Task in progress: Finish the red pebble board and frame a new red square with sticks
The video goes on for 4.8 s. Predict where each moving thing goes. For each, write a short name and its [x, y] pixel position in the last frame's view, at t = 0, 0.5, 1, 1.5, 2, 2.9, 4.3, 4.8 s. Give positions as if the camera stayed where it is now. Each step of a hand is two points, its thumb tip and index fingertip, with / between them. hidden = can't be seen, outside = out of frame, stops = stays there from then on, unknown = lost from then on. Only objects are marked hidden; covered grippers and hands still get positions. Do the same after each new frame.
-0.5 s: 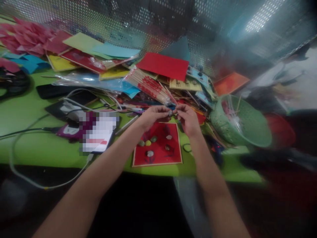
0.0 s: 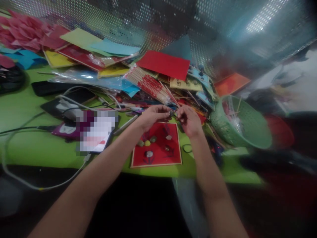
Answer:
small grey pebble: [171, 113] [170, 109] [167, 108] [173, 112] [172, 112] [174, 113] [163, 108] [168, 110]
left hand: [172, 115]/[171, 111] [170, 112]/[166, 108] [169, 111]/[169, 105] [174, 115]/[170, 111] [173, 113]/[172, 112] [173, 114]/[172, 114] [161, 114]/[163, 110] [171, 118]/[171, 111]
right hand: [184, 104]/[182, 114] [180, 107]/[178, 107] [198, 131]/[192, 120] [185, 126]/[185, 117] [173, 116]/[172, 113] [173, 117]/[172, 116] [171, 113]/[172, 112] [175, 111]/[174, 111]

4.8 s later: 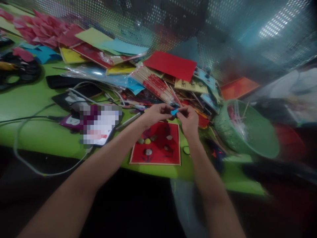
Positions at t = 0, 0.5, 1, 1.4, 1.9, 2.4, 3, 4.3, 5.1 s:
right hand: [177, 112]/[177, 111] [174, 113]/[174, 109] [173, 113]/[173, 112] [173, 113]/[174, 115] [174, 116]/[172, 119] [173, 113]/[173, 119] [175, 113]/[174, 119] [177, 114]/[178, 121] [178, 113]/[178, 118]

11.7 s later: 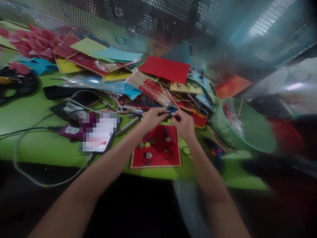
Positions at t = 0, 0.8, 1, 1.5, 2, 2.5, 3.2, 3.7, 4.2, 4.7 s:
small grey pebble: [170, 114] [160, 109] [155, 110] [155, 110] [155, 109] [162, 110] [164, 109] [165, 109] stops
left hand: [173, 116]/[172, 116] [160, 110]/[160, 107] [152, 113]/[155, 110] [151, 113]/[154, 110] [152, 110]/[154, 109] [161, 113]/[163, 111] [166, 111]/[163, 109] [166, 112]/[164, 109] [167, 111]/[165, 108] [167, 112]/[166, 111]
right hand: [173, 118]/[173, 120] [172, 113]/[174, 114] [171, 114]/[174, 114] [164, 118]/[160, 116] [161, 117]/[159, 115] [162, 113]/[164, 111] [165, 112]/[165, 109] [166, 111]/[167, 110] [165, 109]/[169, 109] [168, 110]/[168, 111]

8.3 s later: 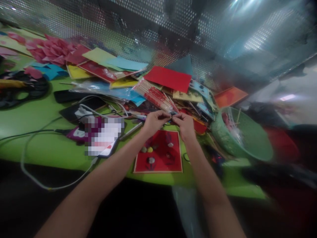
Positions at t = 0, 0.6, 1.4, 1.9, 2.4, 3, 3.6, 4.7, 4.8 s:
small grey pebble: [171, 116] [170, 115] [169, 114] [160, 114] [157, 116] [161, 115] [167, 115] stops
left hand: [173, 119]/[171, 117] [172, 116]/[168, 115] [170, 114]/[166, 113] [160, 116]/[160, 115] [155, 117]/[157, 116] [157, 115]/[159, 114] [169, 119]/[169, 115] [168, 114]/[168, 113] [169, 114]/[168, 113]
right hand: [171, 117]/[173, 118] [172, 116]/[173, 117] [173, 116]/[174, 117] [179, 119]/[182, 114] [196, 168]/[190, 164] [168, 120]/[166, 117] [166, 116]/[171, 115] [169, 115]/[171, 114] [169, 116]/[170, 114]

